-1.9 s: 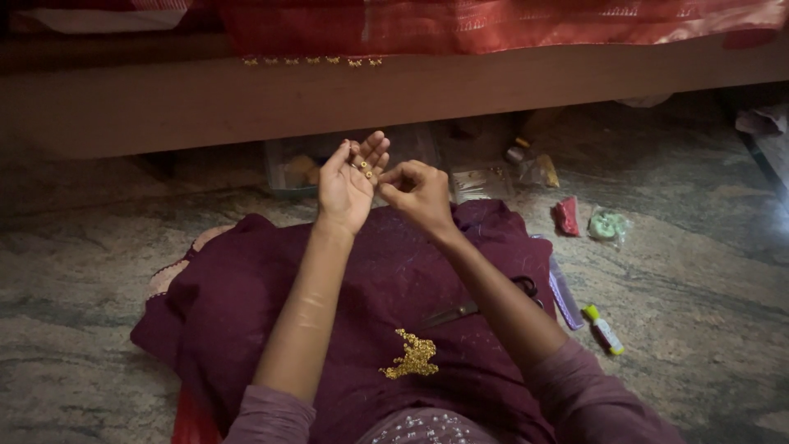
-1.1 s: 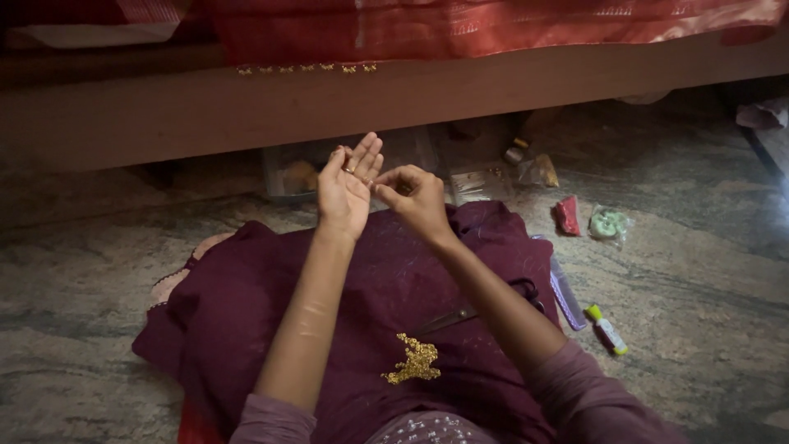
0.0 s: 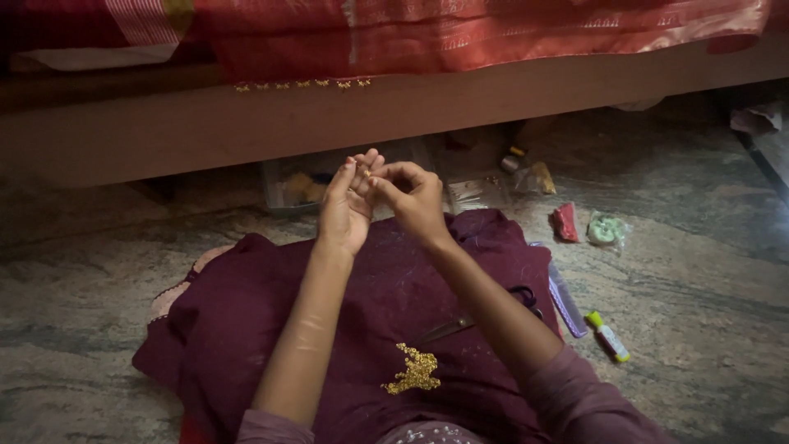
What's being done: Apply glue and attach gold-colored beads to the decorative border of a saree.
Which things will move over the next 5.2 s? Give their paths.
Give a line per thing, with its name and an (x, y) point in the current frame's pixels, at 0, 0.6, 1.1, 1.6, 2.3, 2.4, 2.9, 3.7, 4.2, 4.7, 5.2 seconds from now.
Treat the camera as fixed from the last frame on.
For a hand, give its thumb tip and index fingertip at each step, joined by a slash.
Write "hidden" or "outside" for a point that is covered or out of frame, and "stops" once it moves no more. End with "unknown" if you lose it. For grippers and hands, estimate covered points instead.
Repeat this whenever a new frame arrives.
needle with red thread: (369, 176) (366, 171) (366, 170) (399, 146) (395, 142) (393, 140) (391, 134) (389, 133) (389, 144) (388, 142) (387, 135)
small cluster of gold beads: (366, 173) (365, 170) (365, 168) (399, 144) (394, 139) (392, 137) (389, 131) (388, 130) (387, 142) (387, 139) (386, 134)
left hand: (348, 160)/(358, 161) (352, 163)/(364, 159) (353, 163)/(366, 159) (354, 144)/(364, 135) (366, 127)/(363, 121) (368, 128)/(365, 122) (369, 123)/(370, 118) (369, 123)/(372, 118) (367, 128)/(368, 122) stops
right hand: (374, 181)/(373, 177) (374, 176)/(374, 171) (376, 174)/(376, 169) (405, 156)/(403, 151) (398, 148)/(397, 143) (397, 147)/(395, 142) (394, 139)/(393, 137) (391, 142)/(386, 137) (390, 150)/(387, 145) (390, 148)/(385, 141) (391, 143)/(386, 137)

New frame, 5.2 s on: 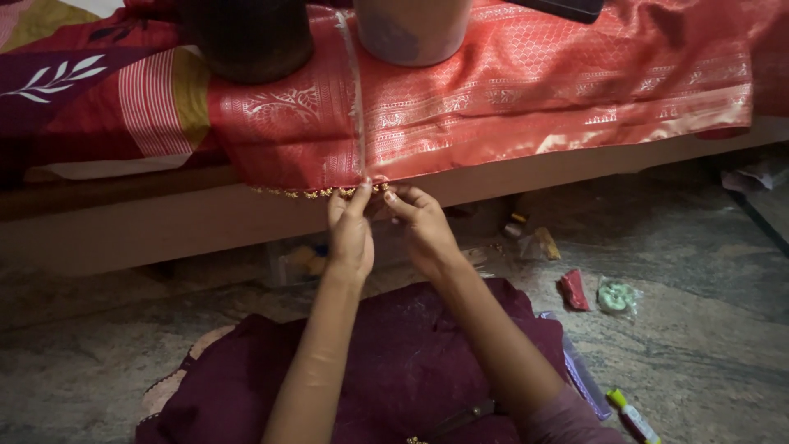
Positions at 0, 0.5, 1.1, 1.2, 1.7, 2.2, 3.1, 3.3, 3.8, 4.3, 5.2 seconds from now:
needle with red thread: (385, 189) (388, 187) (393, 162) (397, 160) (421, 180) (427, 204) (388, 177) (388, 178) (389, 186) (394, 187) (418, 204)
small cluster of gold beads: (383, 187) (385, 187) (382, 183) (381, 179) (396, 176) (399, 179) (392, 209) (391, 206) (399, 203) (398, 190) (397, 175)
left hand: (366, 183)/(364, 174) (367, 186)/(377, 183) (389, 192)/(388, 175) (391, 195)/(391, 180) (397, 184)/(404, 180) (393, 180)/(399, 177) (382, 202)/(377, 203) (380, 202)/(376, 201) (383, 201)/(377, 201) (387, 197)/(388, 191) (389, 180)/(397, 178)
right hand: (389, 196)/(384, 190) (407, 191)/(404, 186) (395, 164)/(395, 165) (400, 164)/(398, 163) (433, 172)/(435, 173) (442, 200)/(441, 199) (395, 177)/(397, 172) (395, 177)/(392, 175) (396, 183)/(392, 177) (406, 206)/(394, 193) (429, 207)/(428, 207)

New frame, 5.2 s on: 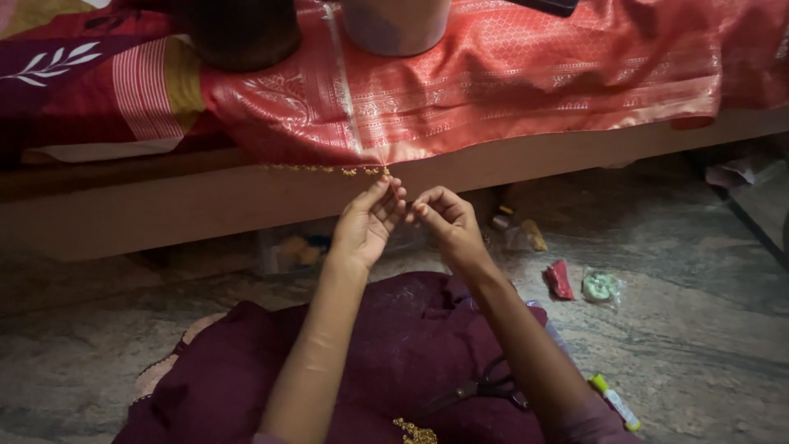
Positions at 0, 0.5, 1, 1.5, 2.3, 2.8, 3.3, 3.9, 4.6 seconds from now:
needle with red thread: (408, 205) (404, 190) (392, 168) (386, 174) (377, 183) (360, 200) (352, 204) (349, 207) (347, 209)
small cluster of gold beads: (385, 171) (364, 172) stops
small cluster of gold beads: hidden hidden hidden (397, 382) (354, 253) (346, 198) (342, 202) stops
left hand: (380, 182)/(388, 180) (399, 319)/(404, 307) (388, 425)/(398, 415) (398, 377)/(402, 371) (308, 225)/(363, 216) (285, 177)/(331, 157) (290, 182)/(331, 164) stops
right hand: (419, 208)/(418, 208) (420, 193)/(415, 188) (400, 164)/(399, 160) (387, 155)/(381, 157) (383, 183)/(378, 175) (367, 199)/(366, 193) (358, 205)/(356, 194) (358, 209)/(354, 199) (354, 210)/(352, 201)

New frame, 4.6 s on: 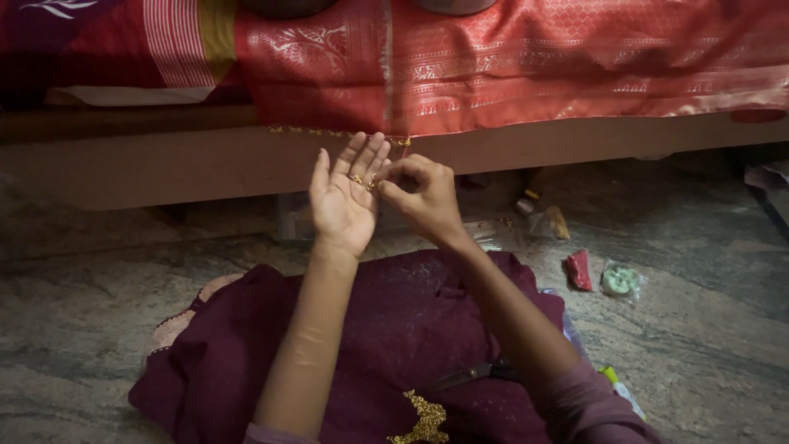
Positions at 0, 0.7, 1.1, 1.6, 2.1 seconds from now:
right hand: (383, 184)/(381, 174) (381, 190)/(381, 179) (392, 182)/(389, 176) (387, 185)/(385, 178) (386, 186)/(402, 174)

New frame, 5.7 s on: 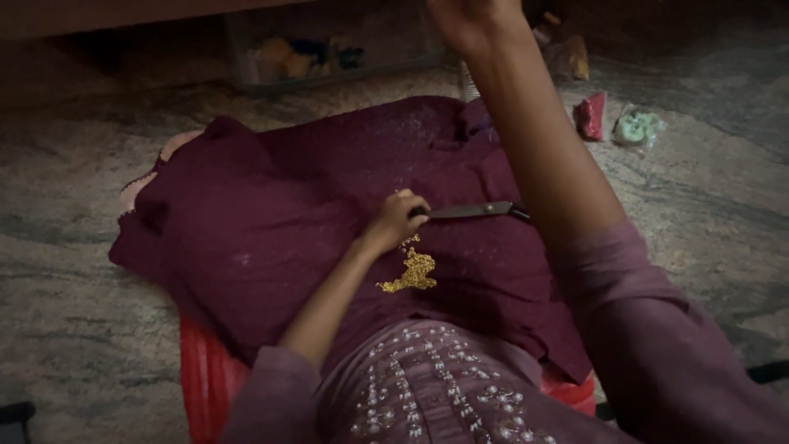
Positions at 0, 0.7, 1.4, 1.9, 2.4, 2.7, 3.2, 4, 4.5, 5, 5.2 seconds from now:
needle with red thread: hidden hidden (395, 21) (393, 37) (394, 30) (395, 30) (397, 33) (398, 38) (400, 35) (422, 33) (427, 34)
small cluster of gold beads: hidden hidden (399, 27) (396, 43) (398, 38) (400, 40) (402, 43) (402, 48) (404, 43) (423, 35) (428, 36)
left hand: (425, 222)/(424, 220) (391, 248)/(395, 254) (365, 14)/(376, 9) (367, 16)/(381, 19) (372, 19)/(385, 18) (374, 19)/(385, 17) (378, 21)/(387, 20) (382, 26)/(389, 22) (382, 28)/(385, 18) (401, 25)/(389, 13) (397, 1)/(401, 4)

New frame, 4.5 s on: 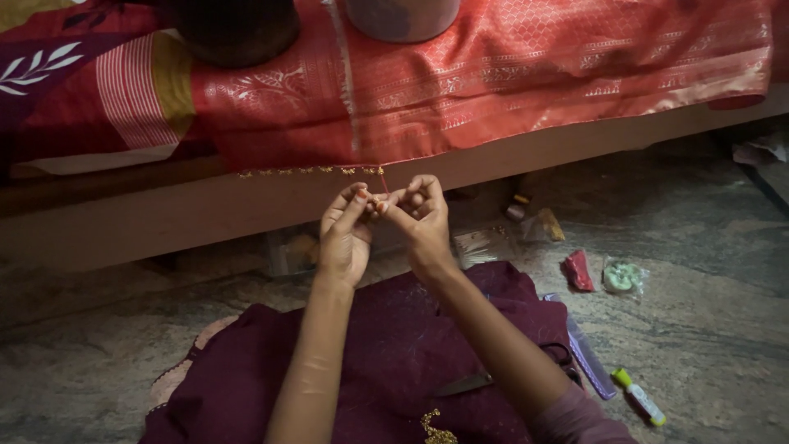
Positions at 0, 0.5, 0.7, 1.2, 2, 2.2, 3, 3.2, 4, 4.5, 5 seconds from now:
needle with red thread: (375, 200) (394, 190) (398, 188) (392, 174) (390, 173) (389, 173) (388, 166) (386, 163) (421, 129) (409, 169) (393, 165)
small cluster of gold beads: (378, 205) (395, 191) (400, 190) (392, 174) (390, 173) (389, 174) (388, 167) (386, 163) (384, 167) stops
left hand: (361, 194)/(364, 187) (377, 187)/(368, 178) (372, 170)/(377, 169) (377, 170)/(377, 167) (377, 169)/(377, 166) (377, 169)/(376, 164) (347, 162)/(358, 153) (376, 164)/(375, 160) (371, 169)/(370, 159) (371, 174)/(377, 169) (374, 184)/(373, 174)
right hand: (385, 204)/(410, 187) (402, 197)/(420, 185) (404, 197)/(413, 179) (398, 181)/(415, 162) (392, 180)/(410, 156) (393, 181)/(416, 152) (394, 175)/(404, 158) (396, 173)/(405, 157) (423, 131)/(419, 131) (430, 157)/(424, 157) (403, 162)/(398, 156)

